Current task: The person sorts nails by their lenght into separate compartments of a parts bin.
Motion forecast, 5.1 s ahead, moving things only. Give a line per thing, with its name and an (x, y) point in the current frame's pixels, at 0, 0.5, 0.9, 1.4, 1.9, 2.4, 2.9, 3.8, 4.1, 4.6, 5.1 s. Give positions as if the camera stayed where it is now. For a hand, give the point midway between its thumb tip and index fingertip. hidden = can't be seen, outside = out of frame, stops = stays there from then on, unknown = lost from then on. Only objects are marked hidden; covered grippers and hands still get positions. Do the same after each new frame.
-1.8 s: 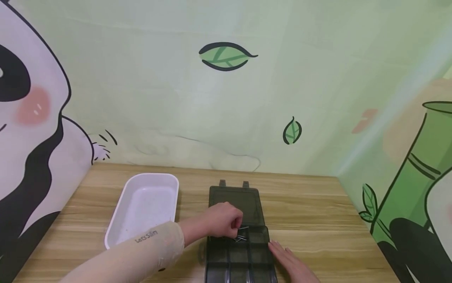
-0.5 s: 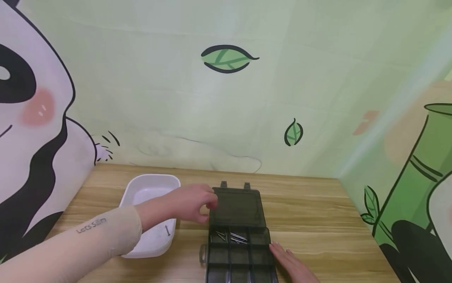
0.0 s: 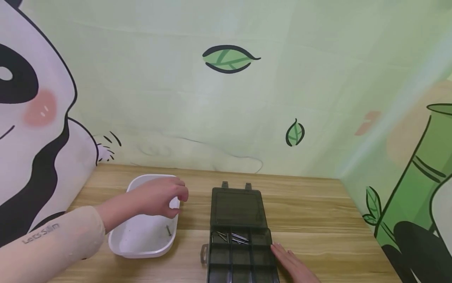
short metal nail: (169, 230) (169, 230) (169, 230) (169, 230) (168, 234) (165, 235) (164, 220) (206, 227) (221, 229) (225, 231) (219, 235)
left hand: (182, 202) (169, 208) (169, 216) (169, 224) (168, 226) (164, 227) (163, 214) (205, 211) (212, 218) (216, 223) (214, 222)

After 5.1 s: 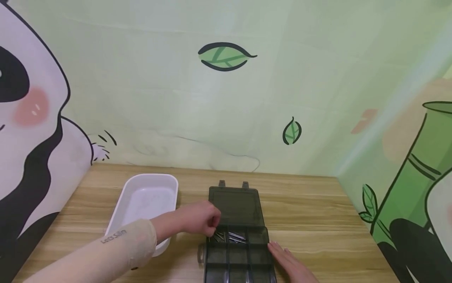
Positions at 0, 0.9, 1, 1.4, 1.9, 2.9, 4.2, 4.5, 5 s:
left hand: (210, 222) (209, 211) (210, 209) (209, 205) (208, 208) stops
right hand: (263, 256) (263, 244) (264, 238) (263, 219) (262, 213) stops

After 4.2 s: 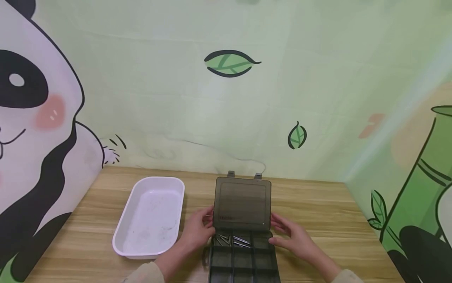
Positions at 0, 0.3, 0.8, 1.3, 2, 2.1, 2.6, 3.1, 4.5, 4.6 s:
dark translucent parts bin lid: (242, 204) (243, 204) (243, 204) (244, 204) (245, 207) (246, 207) (247, 211) (247, 218) (246, 243) (246, 243)
left hand: (212, 212) (212, 212) (212, 211) (213, 212) (213, 214) (213, 214) (213, 217) (213, 221) (211, 239) (211, 238)
right hand: (265, 219) (265, 218) (264, 218) (265, 218) (266, 221) (266, 221) (268, 222) (271, 228) (271, 249) (271, 247)

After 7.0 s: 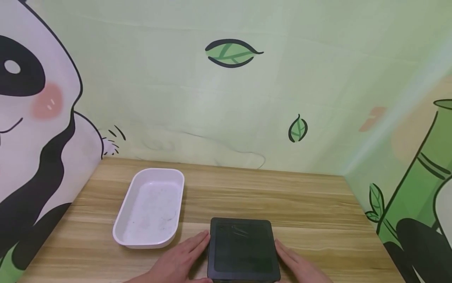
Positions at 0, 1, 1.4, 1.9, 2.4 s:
left hand: (210, 248) (222, 256) stops
right hand: (267, 251) (259, 256) (258, 256) (255, 256) (254, 258)

